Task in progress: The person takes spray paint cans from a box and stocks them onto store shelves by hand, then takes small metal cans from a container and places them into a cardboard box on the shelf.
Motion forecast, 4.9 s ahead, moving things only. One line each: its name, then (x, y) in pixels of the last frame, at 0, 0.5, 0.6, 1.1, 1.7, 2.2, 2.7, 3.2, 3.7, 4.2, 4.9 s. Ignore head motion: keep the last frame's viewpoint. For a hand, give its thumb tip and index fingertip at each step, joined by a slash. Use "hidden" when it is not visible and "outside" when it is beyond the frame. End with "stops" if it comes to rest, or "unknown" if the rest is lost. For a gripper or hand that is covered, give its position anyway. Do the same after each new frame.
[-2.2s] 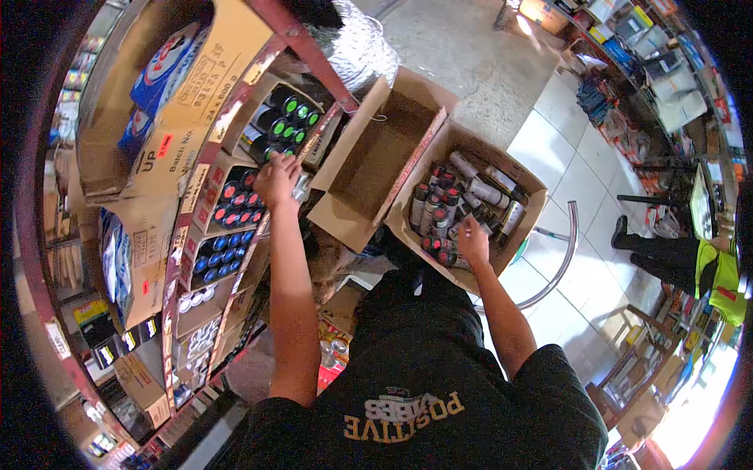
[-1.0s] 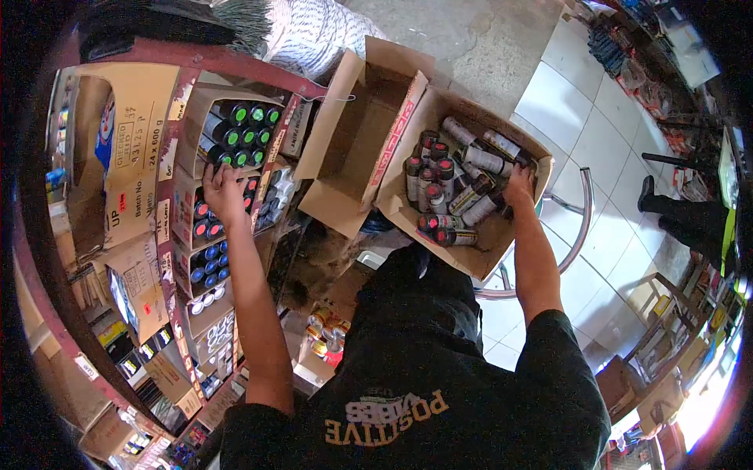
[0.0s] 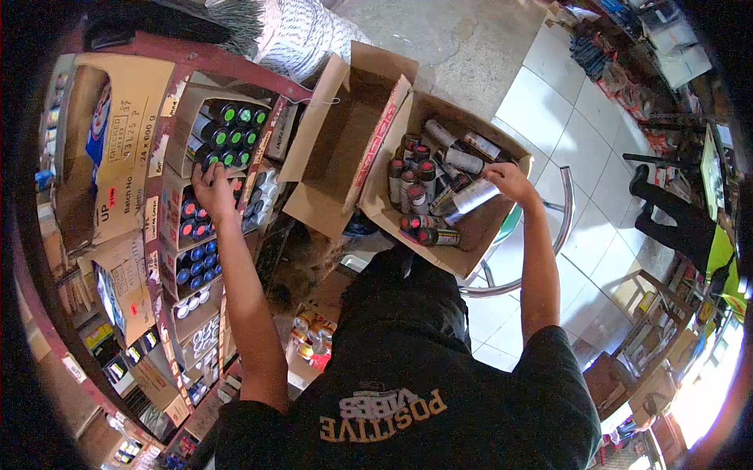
spray paint can with pink-dot cap: (471, 199) (436, 210) (429, 212) (445, 198) (441, 207) (425, 205) (423, 207) (427, 208) (426, 216) (401, 230) (327, 262)
spray paint can with pink-dot cap: (467, 162) (467, 162) (467, 162) (467, 162) (467, 162) (462, 160) (460, 157) (452, 163) stops
spray paint can with red-dot cap: hidden hidden hidden hidden hidden hidden hidden hidden (484, 180) (477, 183) (440, 160)
left hand: (220, 164)/(200, 164) (217, 165)/(199, 166) (216, 164)/(199, 166) (234, 173)/(208, 171) (437, 215)/(426, 203) (418, 219)/(405, 207) (415, 222)/(403, 209) (420, 219)/(406, 212) (419, 227)/(406, 219) (403, 234)/(388, 220) (364, 252)/(348, 239)
right hand: (488, 175)/(488, 177) (463, 172)/(445, 173) (461, 172)/(444, 174) (482, 182)/(476, 183) (462, 198)/(458, 196) (480, 166)/(478, 148) (465, 170)/(471, 156) (461, 147)/(455, 153) (482, 173)/(494, 179) (468, 206)/(487, 196) (441, 259)/(448, 246)

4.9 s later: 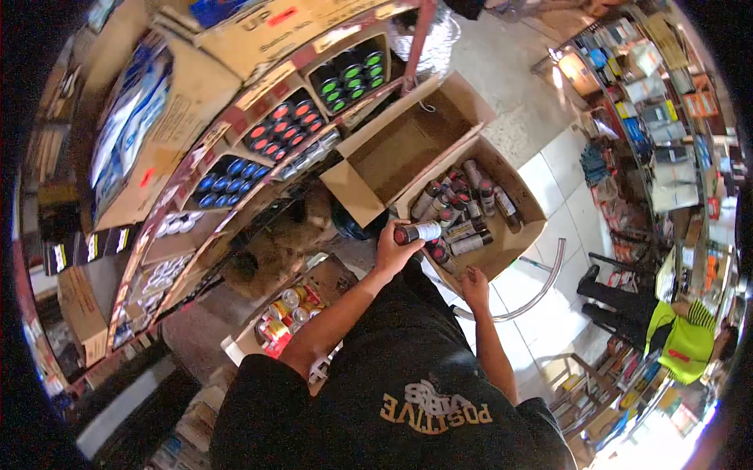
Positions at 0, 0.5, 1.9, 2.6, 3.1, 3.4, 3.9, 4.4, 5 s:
spray paint can with pink-dot cap: (418, 233) (380, 242) (256, 249) (250, 213) (265, 201) (269, 196) (273, 193) (272, 188) (271, 185)
left hand: (422, 242)/(410, 226) (377, 248)/(369, 244) (270, 253)/(272, 250) (256, 205)/(248, 203) (270, 191)/(257, 187) (272, 187)/(265, 182) (281, 193)/(268, 188) (281, 188)/(263, 188) (282, 196)/(264, 187)
right hand: (463, 275)/(469, 267) (457, 271)/(458, 263) (295, 230)/(288, 219) (274, 202)/(265, 188) (277, 205)/(267, 186) (276, 203)/(266, 186) (284, 200)/(271, 183) (335, 217)/(330, 195) (441, 251)/(441, 242)

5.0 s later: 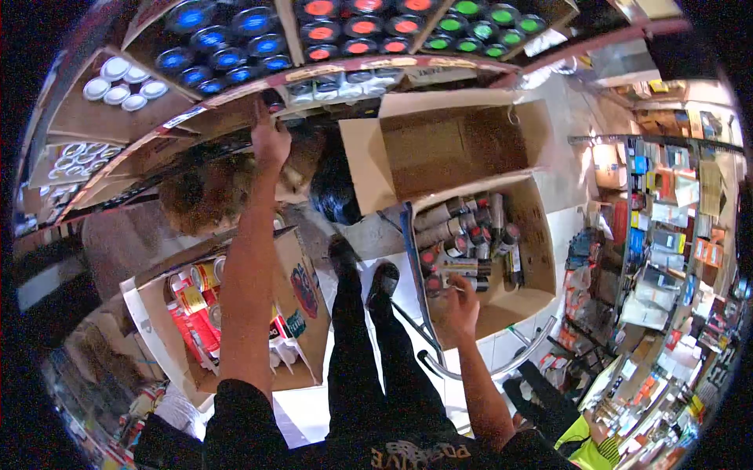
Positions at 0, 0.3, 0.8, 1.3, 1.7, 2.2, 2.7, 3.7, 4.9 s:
spray paint can with red-dot cap: (434, 289) (434, 289) (435, 287) (454, 304) (490, 343) (472, 323) (442, 301) hidden hidden
spray paint can with red-dot cap: hidden (452, 249) (452, 249) (452, 249) (452, 249) (452, 249) (459, 248) (413, 249) (267, 108)
left hand: (277, 122)/(260, 97) (297, 136)/(281, 112) (427, 275)/(433, 262) (444, 327)/(441, 316) (473, 337)/(472, 330) (476, 317)/(475, 322) (443, 296)/(444, 297) (386, 269)/(404, 273) (252, 119)/(237, 104)
right hand: (450, 289)/(452, 277) (470, 296)/(475, 286) (440, 299)/(449, 274) (454, 321)/(470, 297) (500, 371)/(526, 346) (471, 334)/(491, 308) (457, 250)/(472, 247) (431, 291)/(452, 256) (266, 136)/(269, 102)

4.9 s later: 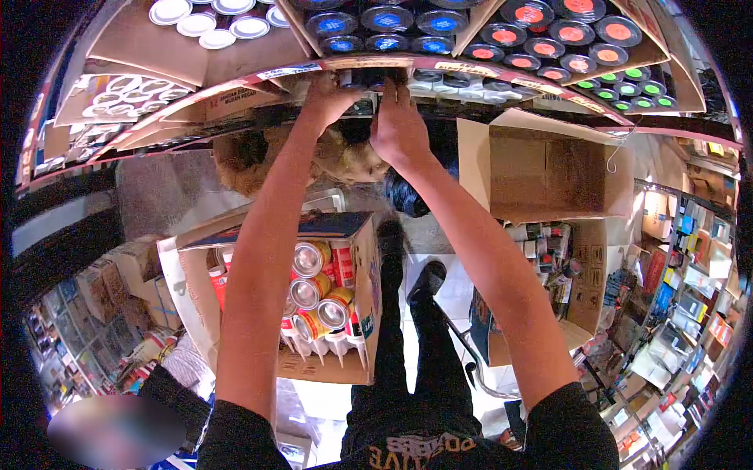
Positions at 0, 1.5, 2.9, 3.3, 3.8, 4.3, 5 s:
spray paint can with pink-dot cap: hidden hidden (527, 275) (539, 288) (535, 274) (380, 194) (316, 93)
left hand: (359, 91)/(341, 70) (445, 182)/(460, 170) (531, 285)/(541, 268) (544, 301)/(555, 280) (533, 299)/(551, 269) (347, 222)/(340, 213) (293, 103)/(302, 105)
right hand: (380, 117)/(392, 81) (545, 312)/(552, 300) (522, 286)/(526, 275) (544, 298)/(545, 288) (539, 291)/(542, 277) (409, 227)/(400, 205) (521, 262)/(518, 252)

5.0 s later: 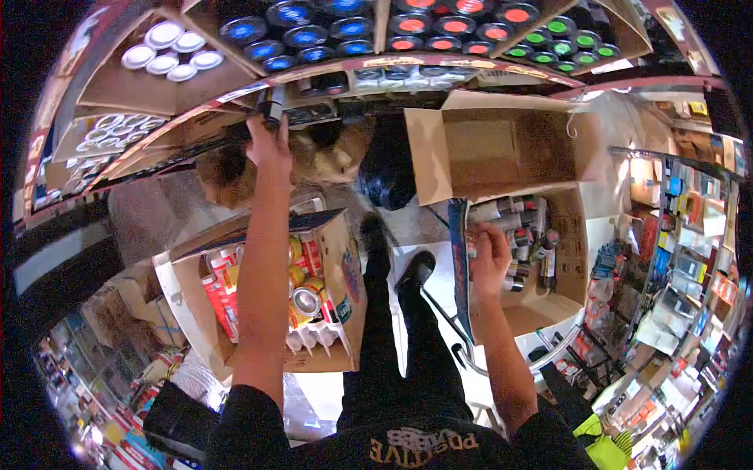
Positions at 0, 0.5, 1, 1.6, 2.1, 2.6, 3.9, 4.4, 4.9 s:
spray paint can with red-dot cap: (545, 247) (545, 247) (545, 247) (544, 245) (539, 247) (541, 274) (381, 280) (287, 162) (256, 110)
left hand: (254, 118)/(263, 119) (277, 102)/(268, 95) (283, 103)/(282, 104) (269, 92)/(264, 81) (333, 118)/(322, 100) (453, 266)/(451, 251) (381, 350)/(339, 315) (279, 190)/(258, 168) (264, 99)/(236, 111)
right hand: (483, 236)/(479, 226) (521, 272)/(520, 263) (550, 272)/(550, 263) (555, 251)/(565, 242) (543, 259)/(559, 247) (548, 298)/(573, 287) (413, 356)/(419, 308) (303, 242)/(301, 215) (404, 237)/(402, 221)

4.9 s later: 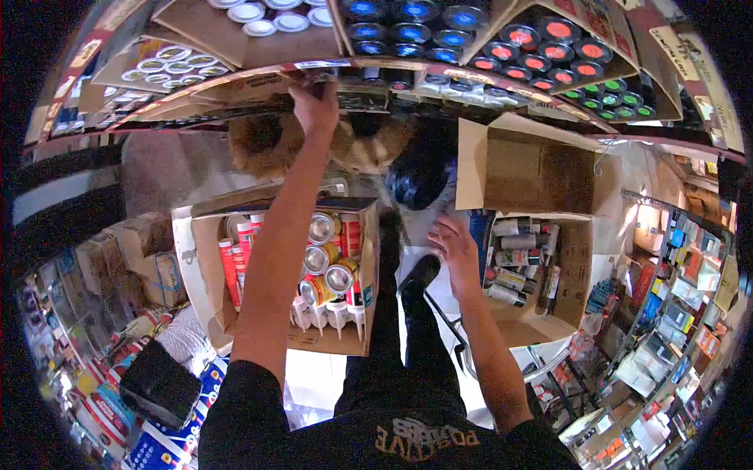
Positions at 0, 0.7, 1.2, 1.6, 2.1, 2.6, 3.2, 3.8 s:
spray paint can with red-dot cap: (318, 85) (325, 80) (318, 81) (313, 80) (324, 82) (315, 101) (314, 95) (326, 83)
left hand: (336, 76)/(303, 80) (328, 92)/(317, 90) (321, 89)/(304, 93) (309, 76)/(297, 68) (329, 87)/(318, 58) (327, 106)/(305, 77) (333, 98)/(317, 86) (347, 90)/(316, 77)
right hand: (444, 234)/(442, 219) (510, 293)/(512, 285) (509, 297)/(512, 294) (448, 157)/(453, 145) (408, 87)/(419, 91) (417, 88)/(424, 93) (415, 94)/(421, 97) (405, 97)/(418, 100)

